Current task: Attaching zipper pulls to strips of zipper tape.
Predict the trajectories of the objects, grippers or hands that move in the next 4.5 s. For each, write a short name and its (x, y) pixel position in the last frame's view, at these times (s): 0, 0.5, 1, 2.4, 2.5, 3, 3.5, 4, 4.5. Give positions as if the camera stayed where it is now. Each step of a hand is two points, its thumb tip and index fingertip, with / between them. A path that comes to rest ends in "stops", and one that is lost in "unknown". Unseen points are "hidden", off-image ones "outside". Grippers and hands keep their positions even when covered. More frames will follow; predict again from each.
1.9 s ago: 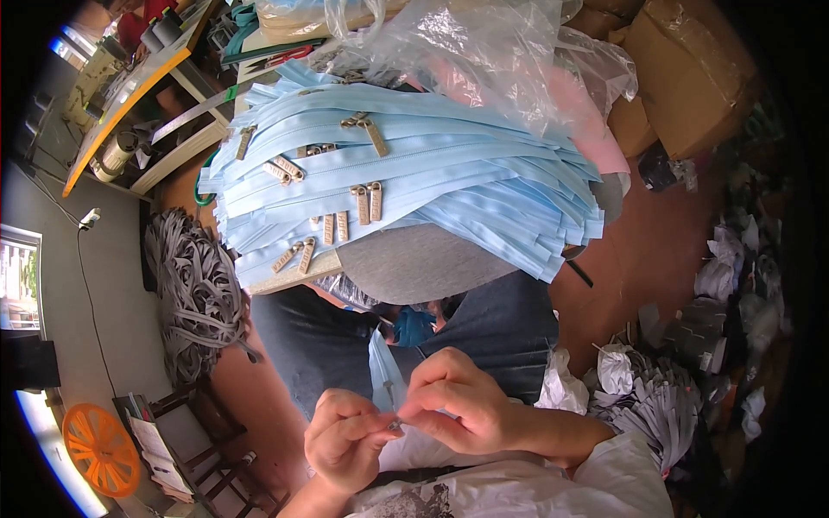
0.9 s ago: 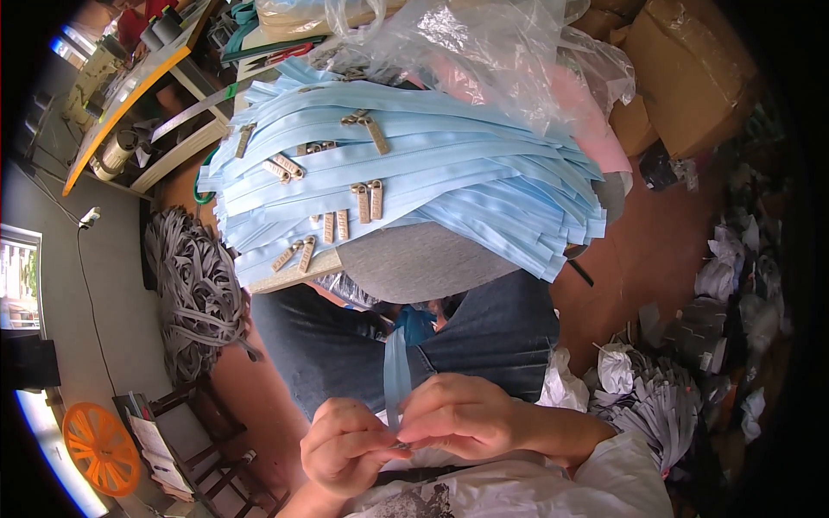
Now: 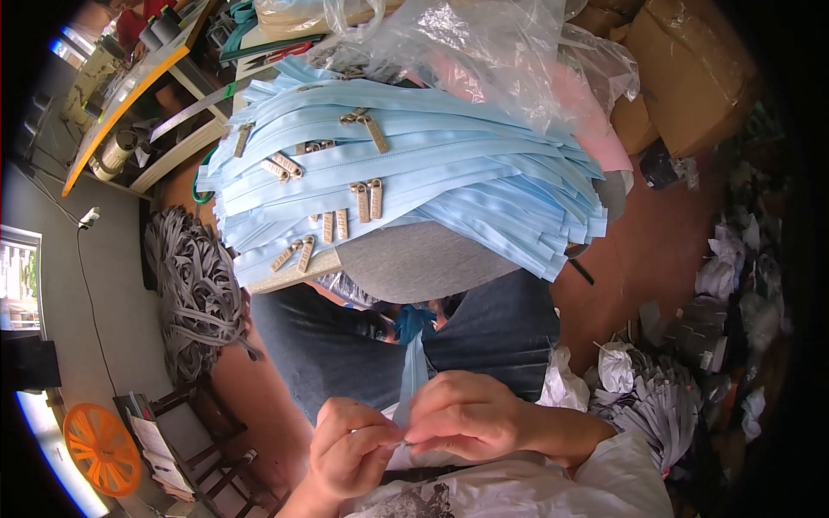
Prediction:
metal zipper pull: (403, 443) (404, 442) (401, 433) (404, 421) (404, 419) (411, 418) (406, 430) stops
right hand: (413, 452)/(410, 433) (412, 451)/(411, 430) (408, 438)/(411, 421) (417, 424)/(401, 414) (419, 421)/(400, 414) (420, 418)/(405, 405) (417, 436)/(401, 418) (418, 438)/(401, 418) (413, 435)/(396, 413)

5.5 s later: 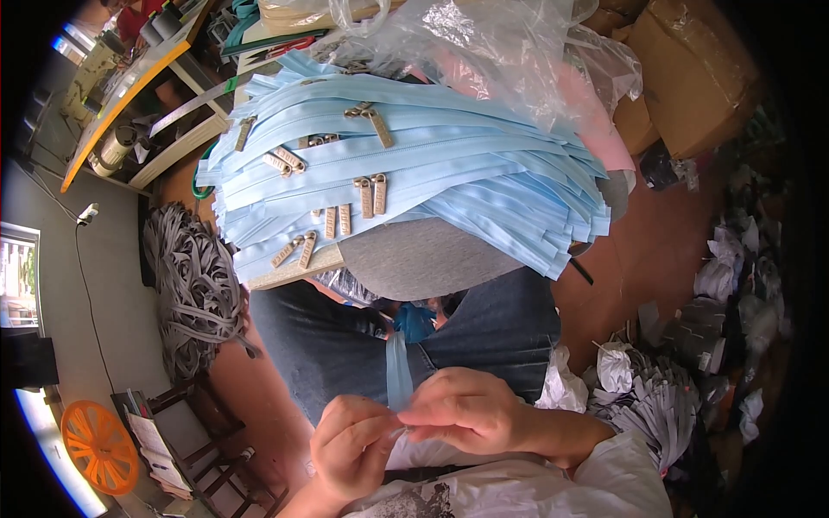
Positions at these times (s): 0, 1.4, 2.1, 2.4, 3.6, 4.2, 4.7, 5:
light blue zipper tape strip: (399, 376) (404, 371) (410, 374) (408, 381) (375, 371) (391, 371) (399, 373) (391, 370)
metal zipper pull: (403, 427) (391, 432) (391, 436) (398, 451) (402, 438) (398, 437) (397, 434) (395, 427)
left hand: (398, 430)/(395, 418) (381, 434)/(378, 425) (388, 437)/(384, 430) (397, 449)/(393, 443) (397, 445)/(390, 437) (399, 444)/(386, 433) (400, 441)/(384, 441) (402, 436)/(386, 439)
right hand: (411, 437)/(399, 413) (410, 436)/(398, 420) (411, 439)/(414, 412) (416, 447)/(418, 432) (416, 444)/(414, 425) stops

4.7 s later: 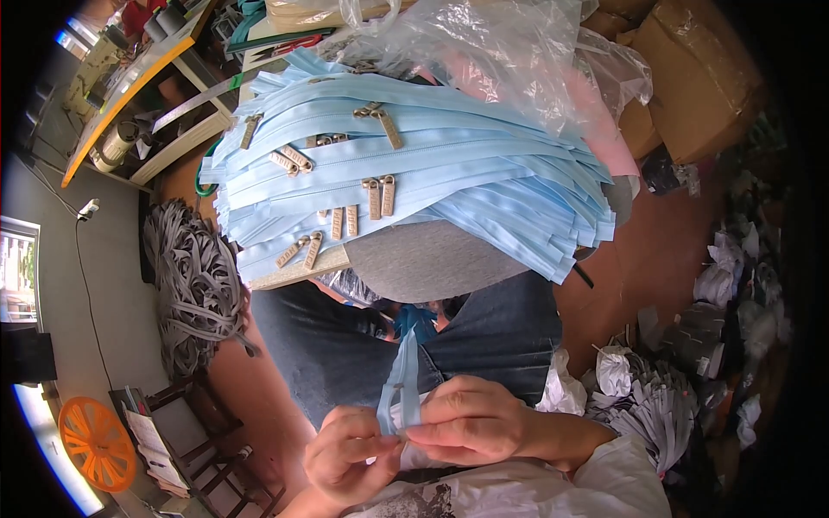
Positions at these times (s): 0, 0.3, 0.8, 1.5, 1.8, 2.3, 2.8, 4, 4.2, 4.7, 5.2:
light blue zipper tape strip: (403, 376) (395, 373) (411, 375) (385, 374) (387, 375) (390, 372) (391, 375) (399, 371) stops
metal zipper pull: (400, 436) (398, 430) (402, 428) (399, 424) stops
left hand: (402, 443)/(387, 444) (404, 438)/(388, 442) (388, 435)/(380, 421) (389, 432)/(376, 412) (391, 430)/(382, 417) (390, 426)/(387, 420) (399, 429)/(387, 416) (395, 430)/(390, 422) (392, 431)/(389, 423) (397, 428)/(392, 420) (400, 422)/(394, 419)
right hand: (416, 441)/(415, 430) (413, 437)/(414, 429) (416, 435)/(419, 425) (413, 433)/(410, 418) (415, 435)/(408, 418) (416, 431)/(410, 420) (419, 424)/(412, 409) (416, 423)/(405, 405) (415, 435)/(401, 414) (419, 426)/(404, 405) (418, 423)/(407, 407)

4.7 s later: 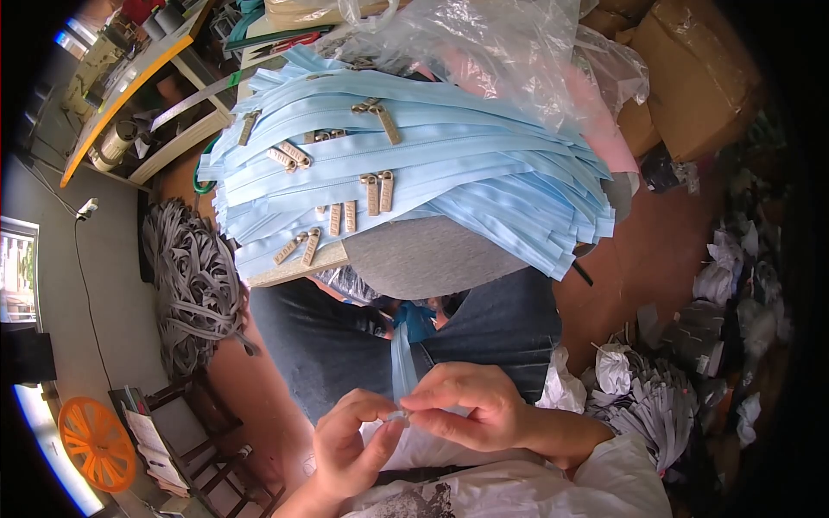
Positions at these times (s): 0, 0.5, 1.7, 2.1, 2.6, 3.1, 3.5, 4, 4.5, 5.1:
light blue zipper tape strip: (403, 368) (400, 371) (393, 373) (388, 366) (399, 372) (381, 371) (388, 401) (372, 400) (359, 394) (393, 416)
metal zipper pull: (398, 414) (400, 416) (402, 429) (405, 424) (400, 422) (393, 426) (387, 436) (389, 435) (385, 421) hidden
left hand: (397, 426)/(391, 417) (400, 420)/(394, 417) (402, 436)/(395, 420) (400, 430)/(395, 426) (400, 429)/(389, 422) (396, 423)/(389, 422) (369, 407)/(366, 391) (340, 381)/(345, 378) (301, 362)/(307, 368) (345, 456)/(347, 452)
right hand: (418, 424)/(403, 402) (417, 421)/(406, 404) (418, 436)/(421, 423) (418, 433)/(423, 421) (423, 430)/(423, 416) (406, 424)/(408, 411) (404, 435)/(405, 419) (408, 448)/(395, 426) (416, 434)/(407, 432) (452, 370)/(436, 363)

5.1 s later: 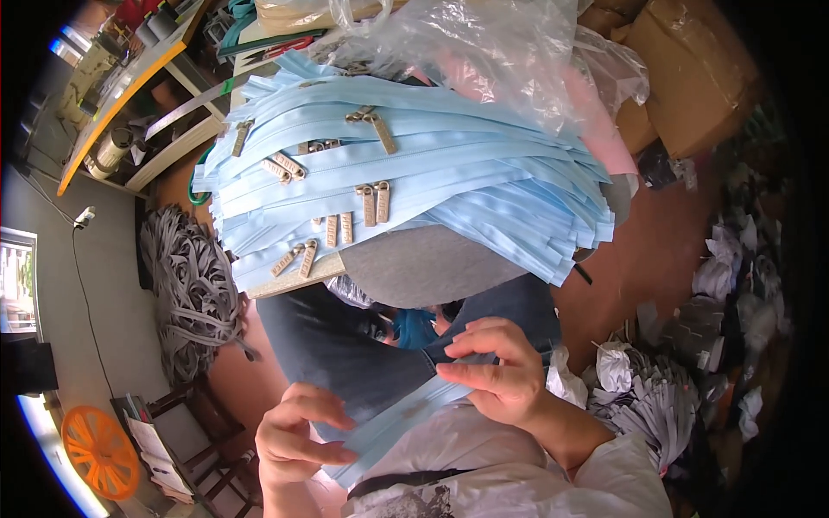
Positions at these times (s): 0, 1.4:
clear plastic bag: (490, 54) (505, 24)
left hand: (348, 463)/(350, 459) (361, 225)/(334, 158)
right hand: (453, 375)/(437, 369) (575, 108)/(582, 107)

